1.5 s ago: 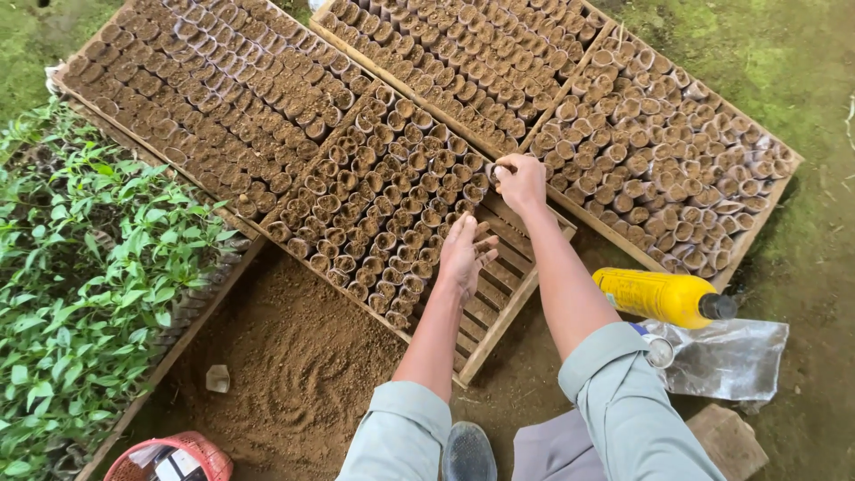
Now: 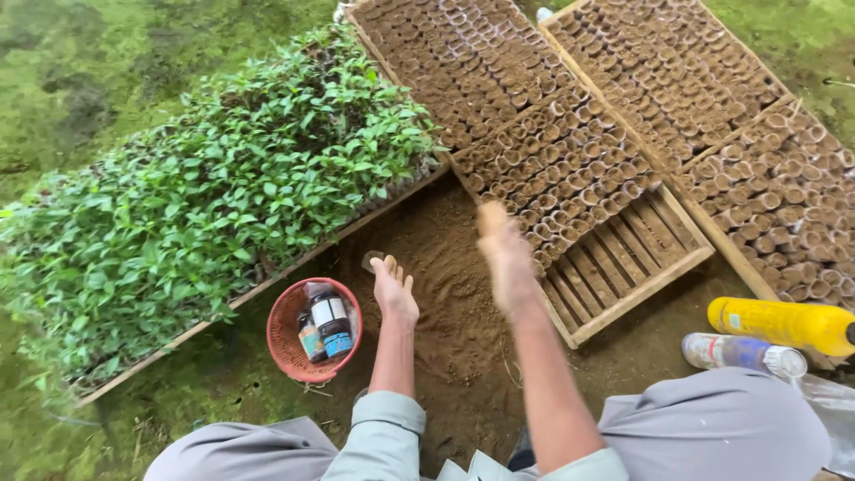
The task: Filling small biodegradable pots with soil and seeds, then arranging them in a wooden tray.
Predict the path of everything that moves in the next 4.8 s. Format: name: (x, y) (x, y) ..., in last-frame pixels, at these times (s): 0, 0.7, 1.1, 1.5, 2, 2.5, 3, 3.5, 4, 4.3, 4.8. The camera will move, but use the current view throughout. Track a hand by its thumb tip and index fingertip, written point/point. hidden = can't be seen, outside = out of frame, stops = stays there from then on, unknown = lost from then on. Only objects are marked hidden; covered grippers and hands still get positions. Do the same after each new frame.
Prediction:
left hand: (368, 258)/(386, 255) (374, 267)/(405, 252) (400, 270)/(424, 258) (392, 274)/(428, 248) (378, 255)/(385, 249) (430, 268)/(454, 274) (384, 265)/(398, 268) (425, 279)/(416, 259) (445, 287)/(447, 261) (409, 262)/(418, 262) (407, 269)/(430, 261)
right hand: (468, 243)/(475, 203) (410, 286)/(404, 283) (421, 280)/(418, 267) (461, 253)/(462, 232) (430, 264)/(429, 272) (408, 293)/(402, 270) (449, 240)/(438, 233) (494, 242)/(441, 235) (492, 233)/(439, 226) (469, 242)/(437, 225) (469, 234)/(429, 224)

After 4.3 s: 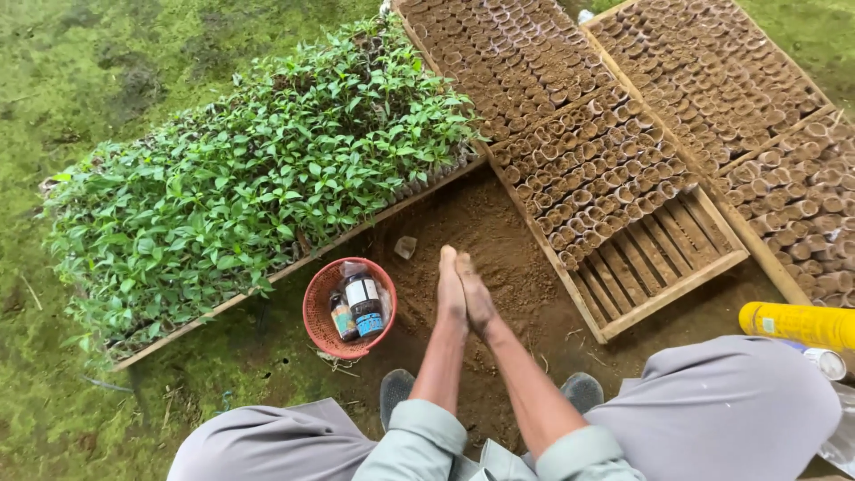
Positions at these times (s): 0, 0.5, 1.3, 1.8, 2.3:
left hand: (448, 247)/(453, 250) (443, 254)/(464, 250) (460, 263)/(455, 255) (440, 300)/(441, 290) (428, 291)/(426, 282)
right hand: (516, 228)/(480, 212) (513, 222)/(470, 212) (457, 275)/(458, 270) (467, 293)/(460, 289) (459, 331)/(459, 311)

